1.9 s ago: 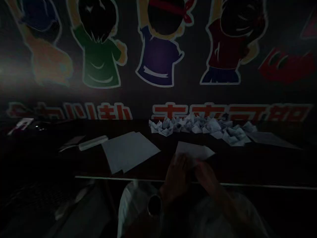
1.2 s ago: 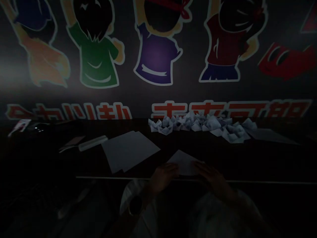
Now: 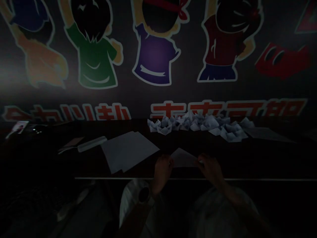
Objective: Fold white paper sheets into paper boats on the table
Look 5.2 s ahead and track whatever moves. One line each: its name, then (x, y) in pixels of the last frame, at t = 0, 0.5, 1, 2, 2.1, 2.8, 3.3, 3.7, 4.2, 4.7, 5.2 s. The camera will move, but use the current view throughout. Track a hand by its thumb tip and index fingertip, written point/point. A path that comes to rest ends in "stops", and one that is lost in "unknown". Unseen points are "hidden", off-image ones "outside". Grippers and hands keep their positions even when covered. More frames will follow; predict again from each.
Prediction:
left hand: (171, 162)/(173, 164) (179, 163)/(182, 162) (190, 189)/(187, 166) (165, 176)/(168, 174) (165, 175)/(168, 175) (170, 175)/(175, 171) (177, 168)/(178, 170) (173, 163)/(172, 163) (173, 161)/(173, 157) (184, 184)/(179, 162) (173, 179)/(171, 164)
right hand: (196, 161)/(198, 163) (201, 160)/(201, 161) (189, 171)/(181, 161) (206, 178)/(202, 171) (207, 177)/(202, 171) (204, 173)/(197, 170) (195, 167)/(194, 168) (194, 162)/(194, 163) (195, 160)/(195, 161) (193, 161)/(195, 162) (213, 163)/(204, 155)

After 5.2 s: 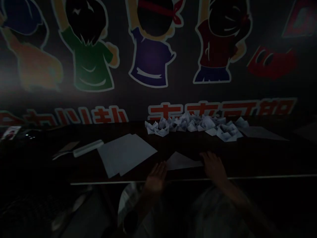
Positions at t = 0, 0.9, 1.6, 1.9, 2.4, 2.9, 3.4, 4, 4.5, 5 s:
folded white paper sheet: (180, 162) (180, 172) (185, 199) (190, 195) (196, 197) (193, 202) (198, 203) (200, 204) stops
left hand: (170, 181)/(169, 166) (166, 163)/(167, 161) (177, 165)/(189, 163) (185, 169)/(185, 160) (188, 167)/(192, 166) (188, 165)/(192, 173) (194, 172)/(198, 175) (192, 172)/(195, 181) (191, 175)/(194, 174) (192, 176)/(195, 170)
right hand: (209, 163)/(200, 156) (201, 185)/(195, 181) (191, 182)/(189, 180) (194, 183)/(187, 181) (193, 168)/(190, 162) (195, 178)/(187, 165) (197, 170)/(195, 171) (199, 169)/(196, 168) (196, 172)/(194, 172) (197, 173)/(195, 173)

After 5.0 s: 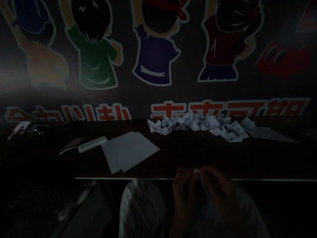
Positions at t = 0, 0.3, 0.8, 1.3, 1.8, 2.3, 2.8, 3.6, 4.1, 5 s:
folded white paper sheet: (204, 206) (201, 204) (198, 204) (198, 204) (197, 205) (199, 204) (205, 203) (189, 162) (187, 186) (203, 206)
left hand: (196, 175)/(199, 169) (194, 174)/(191, 164) (191, 174)/(193, 171) (190, 172)/(193, 174) (189, 173)/(194, 176) (193, 172)/(195, 173) (195, 172)/(199, 179) unknown
right hand: (201, 173)/(199, 172) (200, 172)/(197, 171) (199, 174)/(197, 172) (197, 172)/(196, 169) (196, 178)/(193, 174) (199, 172)/(196, 171) (199, 173)/(199, 177) (211, 171)/(208, 170) (206, 173)/(206, 168) (202, 172)/(198, 169)

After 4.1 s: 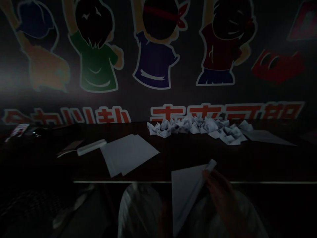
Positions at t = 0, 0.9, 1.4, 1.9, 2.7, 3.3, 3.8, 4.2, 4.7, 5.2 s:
folded white paper sheet: (187, 189) (202, 208) (203, 210) (198, 210) (205, 210) (207, 210) (205, 211) (205, 211) (202, 206) (197, 200)
right hand: (206, 175)/(206, 170) (202, 174)/(198, 171) (201, 174)/(197, 173) (197, 178)/(192, 168) (201, 177)/(198, 176) (203, 180)/(200, 177) (203, 176)/(202, 176) (203, 185)/(199, 180) (201, 175)/(200, 181) (192, 166)/(195, 174)

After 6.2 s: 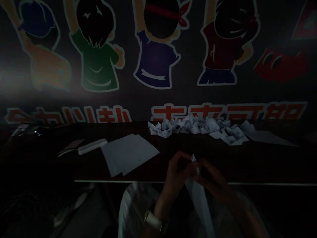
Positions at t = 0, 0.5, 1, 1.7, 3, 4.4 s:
folded white paper sheet: (199, 195) (198, 183) (197, 165) (194, 156) (187, 155) (202, 159)
left hand: (198, 163)/(192, 161) (192, 158)/(194, 154) (194, 168)/(187, 145) (178, 155)/(181, 148) (184, 157)/(182, 159) (192, 169)/(189, 168)
right hand: (194, 175)/(193, 169) (197, 164)/(195, 158) (201, 164)/(193, 152) unknown

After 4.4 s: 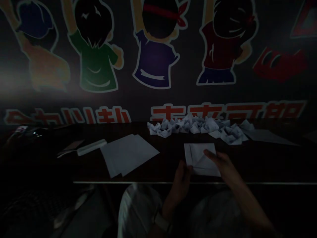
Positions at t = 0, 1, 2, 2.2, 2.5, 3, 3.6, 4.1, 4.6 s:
folded white paper sheet: (201, 159) (196, 152) (187, 136) (187, 134) (182, 141) (182, 143) (179, 134) (188, 135) (188, 139)
left hand: (191, 169)/(189, 169) (186, 152)/(184, 159) (180, 135)/(178, 139) (181, 134)/(179, 136) (176, 132)/(176, 136) (177, 133)/(177, 133) (170, 131)/(173, 132) (184, 139)/(188, 146) (186, 141)/(189, 145)
right hand: (205, 152)/(203, 154) (196, 150)/(195, 149) unknown

